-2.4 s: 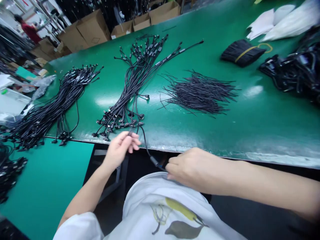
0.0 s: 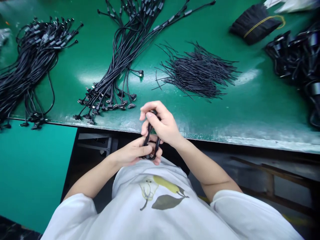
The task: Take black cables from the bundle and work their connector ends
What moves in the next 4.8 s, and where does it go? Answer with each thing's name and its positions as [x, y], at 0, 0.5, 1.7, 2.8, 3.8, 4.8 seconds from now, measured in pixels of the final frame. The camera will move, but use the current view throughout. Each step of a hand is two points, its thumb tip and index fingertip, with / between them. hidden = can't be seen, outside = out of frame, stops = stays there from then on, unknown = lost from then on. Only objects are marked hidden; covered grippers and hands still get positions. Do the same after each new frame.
black cable with connectors: [151, 137] [155, 141] hidden [154, 100] [161, 113] [133, 129]
left hand: [153, 146]/[163, 143] [157, 140]/[161, 150] [167, 131]/[161, 140] [153, 106]/[155, 102] [153, 129]/[158, 125] [133, 110]/[143, 117]
right hand: [148, 113]/[144, 112] [157, 115]/[152, 120] [173, 129]/[175, 130] [172, 98]/[169, 102] unknown

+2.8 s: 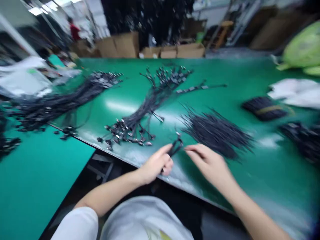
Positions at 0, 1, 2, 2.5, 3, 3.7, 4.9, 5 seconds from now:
black cable with connectors: [174, 149] [178, 163] [152, 172] [169, 159] [192, 164] [189, 165] [197, 177] [196, 175]
thin black twist tie: [193, 151] hidden hidden [177, 143] hidden hidden hidden hidden
left hand: [173, 156]/[173, 149] [168, 177]/[173, 174] [159, 157]/[162, 163] [172, 171]/[171, 155] unknown

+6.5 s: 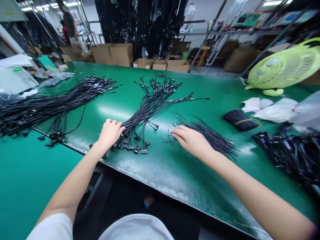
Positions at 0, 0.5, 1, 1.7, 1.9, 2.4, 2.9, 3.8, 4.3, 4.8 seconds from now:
black cable with connectors: hidden [137, 111] [115, 70] [91, 109] [98, 106] [152, 188] [144, 149] [159, 181] [162, 195] [166, 214]
left hand: [123, 128]/[122, 126] [130, 134]/[132, 131] [113, 102]/[101, 90] [26, 171]/[43, 174] outside/[13, 166] [143, 185]/[151, 191] [122, 145]/[132, 141] [165, 185]/[166, 191] unknown
right hand: [174, 134]/[171, 134] [141, 98]/[141, 100] [138, 58]/[138, 63] [146, 70]/[145, 75] [168, 81]/[166, 88] [162, 164]/[164, 161] [196, 182]/[190, 181] [169, 174]/[159, 169] unknown

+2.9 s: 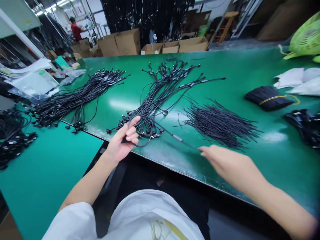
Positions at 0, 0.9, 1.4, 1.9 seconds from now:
black cable with connectors: [153, 128] [166, 155] [169, 165] [172, 177]
left hand: [131, 124]/[140, 121] [172, 158]/[174, 164] unknown
right hand: [204, 157]/[199, 157] [175, 146]/[166, 144] unknown

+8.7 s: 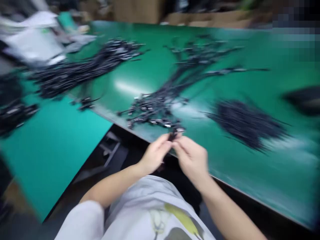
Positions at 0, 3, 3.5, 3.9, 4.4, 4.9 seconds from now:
black cable with connectors: hidden [147, 98] [190, 156] [180, 133] [189, 151] [195, 153]
left hand: [173, 142]/[179, 137] [130, 113]/[131, 121] [176, 162]/[176, 172] [164, 129]/[170, 130] [187, 142]/[185, 154] [185, 144]/[184, 158]

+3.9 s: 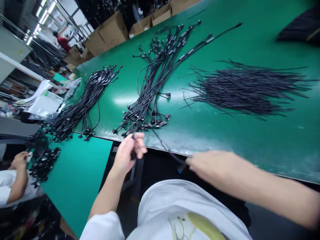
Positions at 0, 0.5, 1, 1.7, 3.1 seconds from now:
black cable with connectors: [155, 135] [166, 150] [172, 150] [177, 151] [188, 160]
left hand: [134, 140]/[143, 138] [155, 144]/[162, 155] [159, 146]/[167, 158] [179, 156]/[179, 160] [183, 153]/[195, 172]
right hand: [195, 162]/[195, 166] [172, 139]/[169, 142] [182, 138]/[178, 143] [186, 132]/[172, 131] [191, 128]/[186, 132]

